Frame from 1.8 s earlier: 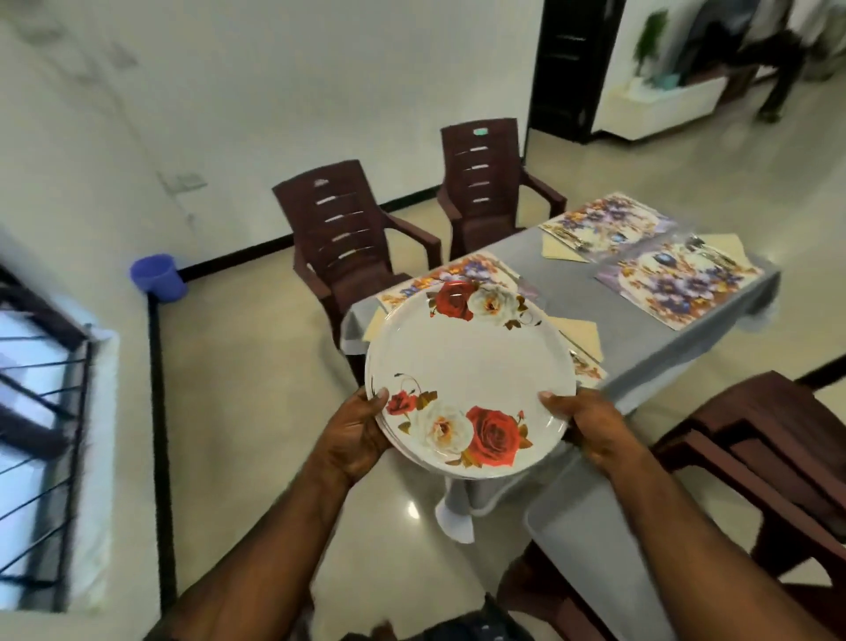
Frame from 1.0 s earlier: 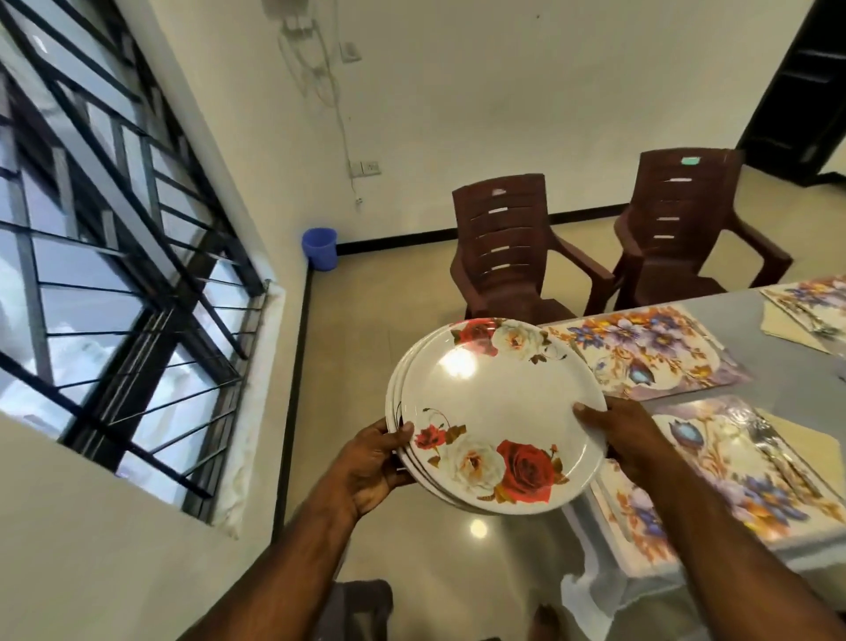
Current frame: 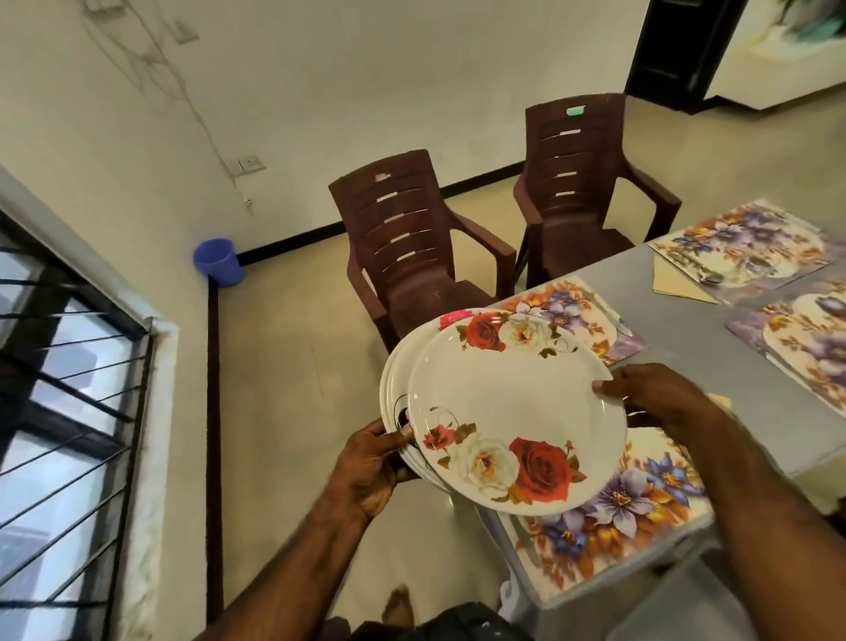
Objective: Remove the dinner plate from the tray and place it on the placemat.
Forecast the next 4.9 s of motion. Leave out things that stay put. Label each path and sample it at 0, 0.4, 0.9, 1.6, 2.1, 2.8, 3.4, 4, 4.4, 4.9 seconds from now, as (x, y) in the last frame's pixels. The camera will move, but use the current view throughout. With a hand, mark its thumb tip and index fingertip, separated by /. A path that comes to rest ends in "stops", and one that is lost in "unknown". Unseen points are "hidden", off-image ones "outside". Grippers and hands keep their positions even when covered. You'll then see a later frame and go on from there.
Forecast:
white plate with red roses: (517, 411) (582, 379) (626, 475) (578, 473) (590, 487) (586, 476) stops
white plate with pink flowers: (412, 370) (465, 323) (499, 318) (508, 296) (529, 290) (536, 293) (457, 300) (441, 279) (522, 246) (564, 296)
white plate with red roses: hidden hidden hidden hidden hidden hidden hidden (375, 242) (428, 231) (448, 229)
left hand: (413, 433)/(418, 422) (437, 362)/(438, 352) (456, 336)/(453, 331) (462, 322)/(464, 319) (483, 319)/(484, 316) (486, 317)/(483, 313) (392, 312)/(400, 306) (370, 279)/(377, 274) (401, 250)/(402, 247) (419, 240)/(419, 237)
right hand: (591, 385)/(598, 386) (670, 409)/(674, 408) (692, 559)/(701, 552) (651, 539)/(650, 549) (664, 557)/(675, 582) (629, 446)/(627, 468) (519, 320)/(530, 323) (497, 290)/(507, 296) (577, 252)/(582, 253) (603, 309)/(620, 320)

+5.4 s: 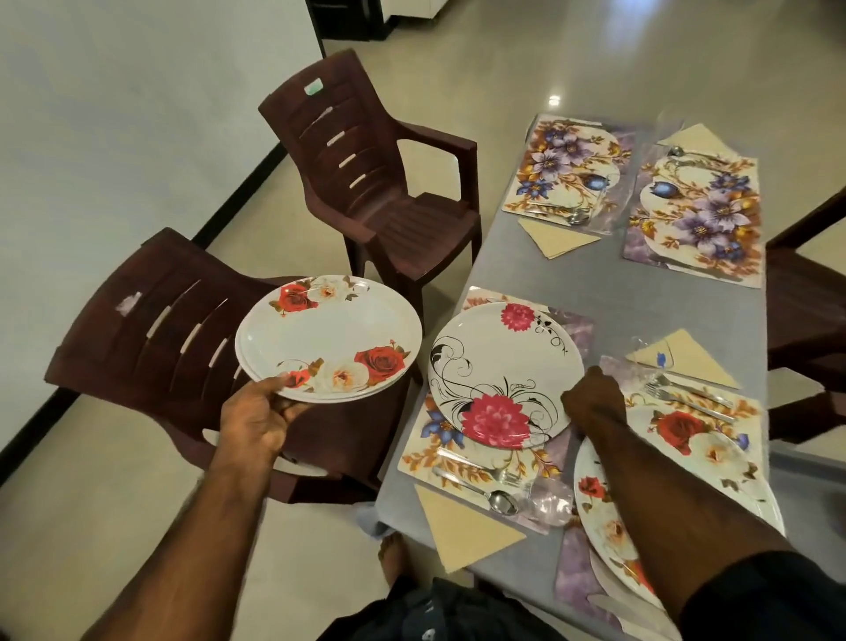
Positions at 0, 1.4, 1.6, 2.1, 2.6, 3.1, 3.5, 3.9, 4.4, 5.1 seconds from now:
white plate with pink flowers: (506, 374) (498, 390) (506, 381) stops
white plate with red roses: (329, 337) (351, 343) (340, 352) (152, 452) outside outside outside (68, 247) (166, 166) (254, 84)
white plate with red roses: hidden hidden hidden hidden outside outside outside outside (83, 144) (220, 48)
left hand: (297, 381)/(293, 373) (318, 391)/(311, 384) (299, 408)/(296, 395) (67, 535)/(98, 515) outside outside outside outside (55, 151)/(61, 153) (199, 52)/(202, 51)
right hand: (566, 398)/(587, 386) (524, 386)/(557, 354) (458, 323)/(461, 340) (246, 408)/(251, 411) (74, 480)/(76, 481) outside (4, 315)/(14, 316) (93, 247)/(101, 248) (179, 166)/(189, 170) (259, 92)/(263, 92)

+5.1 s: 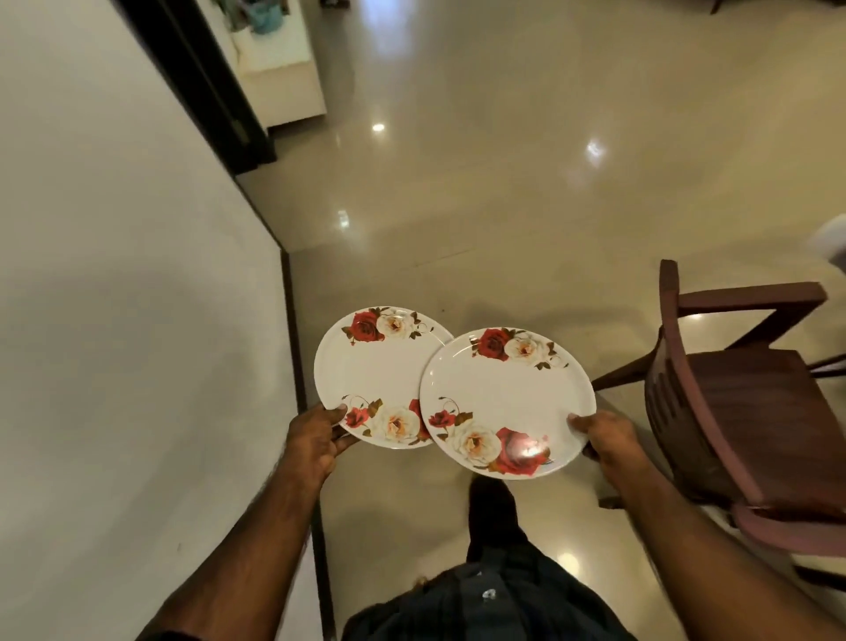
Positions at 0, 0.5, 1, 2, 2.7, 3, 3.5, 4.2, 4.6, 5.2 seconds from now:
white plate with red roses: (508, 403) (533, 260) (609, 209) outside outside outside outside outside outside outside
white plate with red roses: (383, 378) (444, 211) (551, 107) outside outside outside outside outside outside outside
left hand: (350, 414)/(348, 405) (421, 235)/(417, 233) (521, 119)/(523, 117) outside outside outside outside outside outside outside
right hand: (569, 424)/(576, 418) (587, 249)/(589, 249) (645, 201)/(653, 207) outside outside outside outside outside outside outside

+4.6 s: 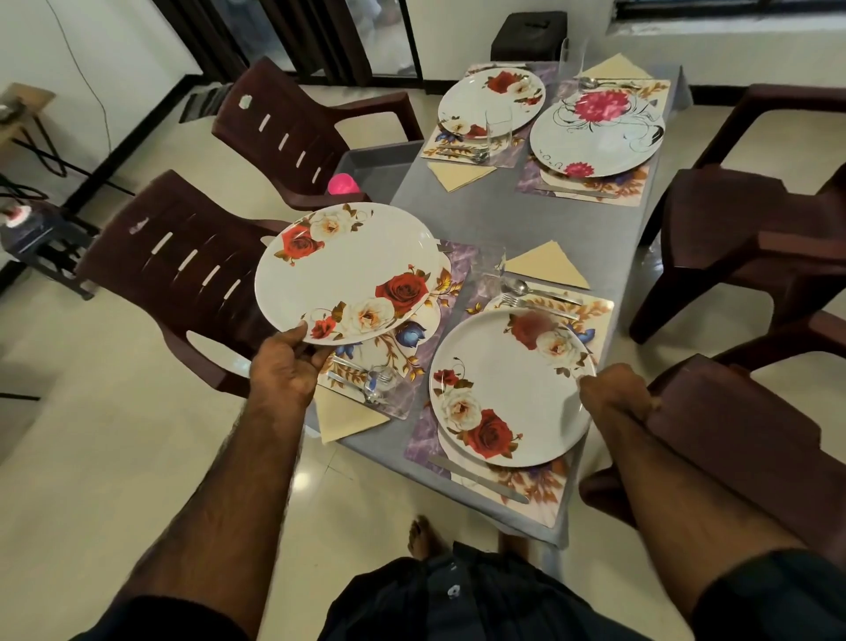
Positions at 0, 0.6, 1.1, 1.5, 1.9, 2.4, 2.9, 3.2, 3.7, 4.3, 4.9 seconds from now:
white plate with red roses: (348, 274) (355, 268) (358, 270) (356, 284) (376, 310) (384, 311) (388, 305) (393, 304) (392, 300) (384, 303) (384, 303)
left hand: (314, 329)/(313, 324) (323, 322)/(320, 319) (315, 320)/(315, 315) (297, 309)/(300, 296) (321, 305)/(318, 297) (330, 294)/(336, 288) (329, 299)/(334, 288) (338, 290)/(341, 281) (334, 289)/(340, 281) (304, 320)/(302, 313) (200, 395)/(194, 380)
right hand: (589, 383)/(600, 392) (581, 378)/(601, 390) (478, 306)/(482, 323) (420, 296)/(430, 292) (433, 324)/(441, 340) (435, 330)/(452, 336) (441, 317)/(456, 322) (444, 323)/(457, 328) (443, 318)/(458, 323) (422, 332)/(452, 321) (224, 369)/(242, 344)

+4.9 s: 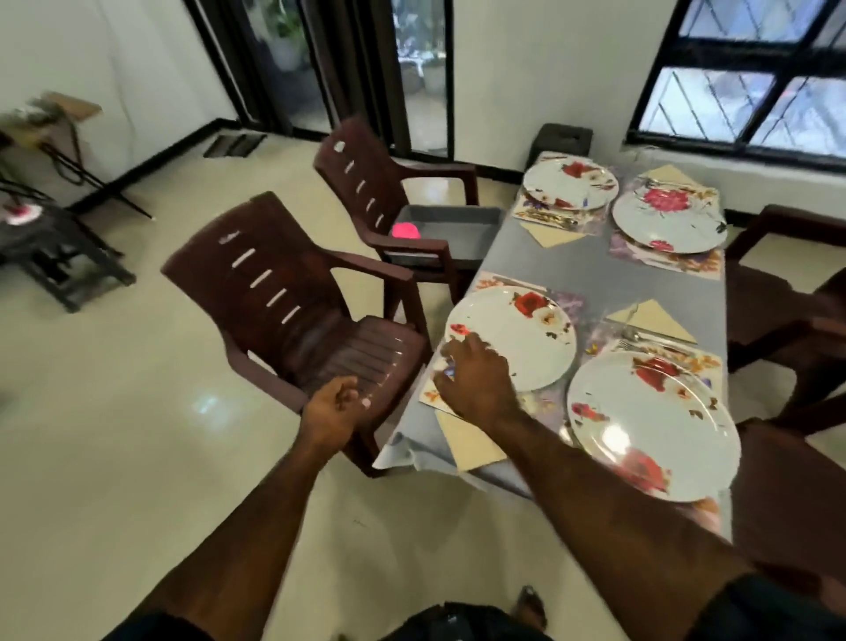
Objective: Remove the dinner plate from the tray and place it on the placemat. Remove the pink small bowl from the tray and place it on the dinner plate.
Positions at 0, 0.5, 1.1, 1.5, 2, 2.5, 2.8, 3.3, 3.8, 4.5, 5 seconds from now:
left hand: (371, 403)/(358, 387) (408, 429)/(406, 408) (498, 403)/(492, 383) (481, 395)/(479, 377) (258, 428)/(254, 413) (80, 428)/(80, 424) (74, 364)/(75, 362) (86, 256)/(89, 255) (168, 190)/(172, 192) (287, 129)/(287, 131) (385, 92)/(385, 93)
right hand: (433, 373)/(443, 351) (519, 426)/(540, 370) (538, 431)/(550, 391) (526, 435)/(544, 365) (310, 415)/(316, 384) (129, 403)/(145, 382) (116, 351)/(130, 340) (137, 248)/(154, 240) (212, 214)/(230, 218) (320, 141)/(324, 146) (386, 131)/(385, 134)

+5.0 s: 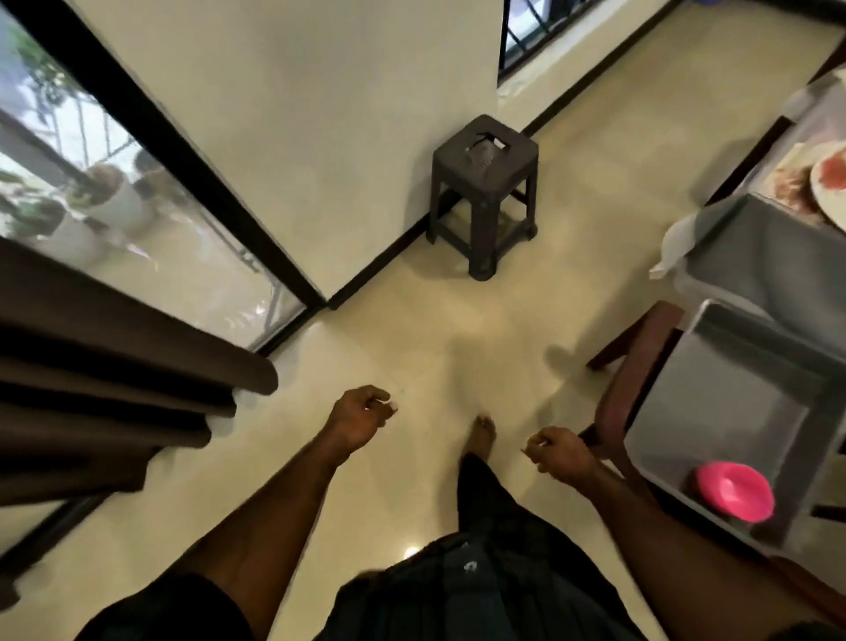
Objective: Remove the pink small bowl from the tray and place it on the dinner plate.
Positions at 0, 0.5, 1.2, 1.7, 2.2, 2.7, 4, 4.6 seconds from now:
small pink bowl: (740, 492) (740, 492) (740, 492) (740, 492) (741, 487) outside outside outside
stack of small pink bowls: hidden hidden hidden hidden (747, 464) outside outside outside
left hand: (395, 408)/(389, 406) (451, 230)/(446, 230) (664, 285)/(664, 284) (741, 419)/(741, 418) (730, 450)/(757, 486) outside outside outside
right hand: (523, 451)/(532, 456) (573, 235)/(575, 247) (683, 367)/(674, 372) (734, 461)/(713, 460) (720, 494)/(729, 505) outside outside outside

